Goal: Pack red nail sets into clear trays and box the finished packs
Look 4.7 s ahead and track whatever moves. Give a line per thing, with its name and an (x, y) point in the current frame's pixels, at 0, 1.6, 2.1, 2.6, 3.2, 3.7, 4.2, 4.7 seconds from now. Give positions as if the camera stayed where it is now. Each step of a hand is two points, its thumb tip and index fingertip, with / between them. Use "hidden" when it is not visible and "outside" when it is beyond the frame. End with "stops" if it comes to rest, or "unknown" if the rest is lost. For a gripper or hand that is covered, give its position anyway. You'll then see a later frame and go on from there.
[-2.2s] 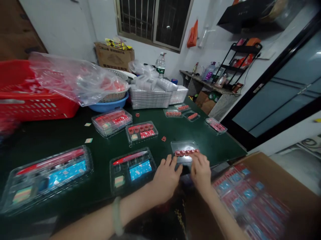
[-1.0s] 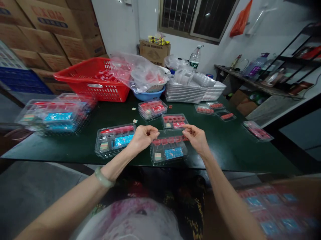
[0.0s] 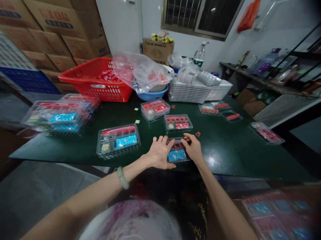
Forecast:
clear lid with red nails: (175, 147) (178, 119) stops
clear tray with blue card and red pen: (174, 153) (178, 121) stops
clear tray with blue card and pink pen: (118, 139) (147, 134) (178, 153) (174, 149) stops
clear lid with red nails: (232, 117) (232, 117) (232, 117) (228, 122) (225, 166) (183, 143) (174, 143) (176, 145)
left hand: (174, 168)/(175, 142) (138, 148)/(140, 128) (170, 162)/(173, 141) (167, 147)/(172, 134) (216, 181)/(223, 171) (168, 142)/(168, 143) (164, 139)/(162, 136) (175, 156)/(173, 140)
right hand: (185, 140)/(184, 135) (193, 143)/(192, 140) (229, 125)/(228, 123) (224, 128)/(222, 127) (225, 191)/(217, 182) (204, 149)/(206, 137) (189, 143)/(189, 140) (187, 144)/(187, 142)

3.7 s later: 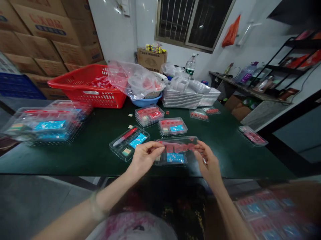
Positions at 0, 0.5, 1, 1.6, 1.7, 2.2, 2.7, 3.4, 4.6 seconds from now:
clear tray with blue card and pink pen: (171, 155) (171, 155) (171, 155) (175, 129) (177, 121) (177, 125) (177, 129) (177, 141) hidden
clear lid with red nails: (178, 147) (169, 148) (172, 150) (176, 126) (178, 118) (177, 122) (176, 126) (177, 139) hidden
stack of finished nail packs: (173, 130) (173, 130) (173, 130) (173, 130) (173, 130) (174, 131) (175, 131) (177, 142) outside
left hand: (164, 147)/(164, 148) (159, 144)/(157, 141) (171, 162)/(168, 146) (170, 141)/(174, 122) (175, 130)/(177, 114) unknown
right hand: (197, 153)/(199, 141) (184, 148)/(184, 145) (182, 148)/(182, 146) (192, 149)/(190, 145) (192, 148)/(190, 145) (190, 145)/(188, 142) (184, 134)/(181, 137) (183, 150)/(190, 136) outside

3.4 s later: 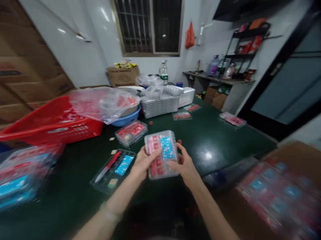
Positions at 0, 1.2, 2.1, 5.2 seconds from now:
stack of finished nail packs: (162, 155) (309, 222) (285, 233) hidden
left hand: (160, 149)/(155, 146) (262, 219)/(263, 211) (261, 212)/(280, 226) (256, 210)/(279, 225)
right hand: (168, 163)/(174, 144) (320, 238)/outside outside/(291, 233) unknown

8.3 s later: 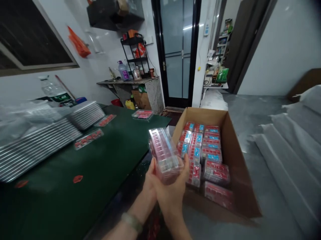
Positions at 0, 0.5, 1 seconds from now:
stack of nail packs with red cards: (165, 155) (199, 151) (209, 173)
right hand: (153, 174)/(186, 156) (207, 157)/(213, 153) (212, 176)/(216, 169)

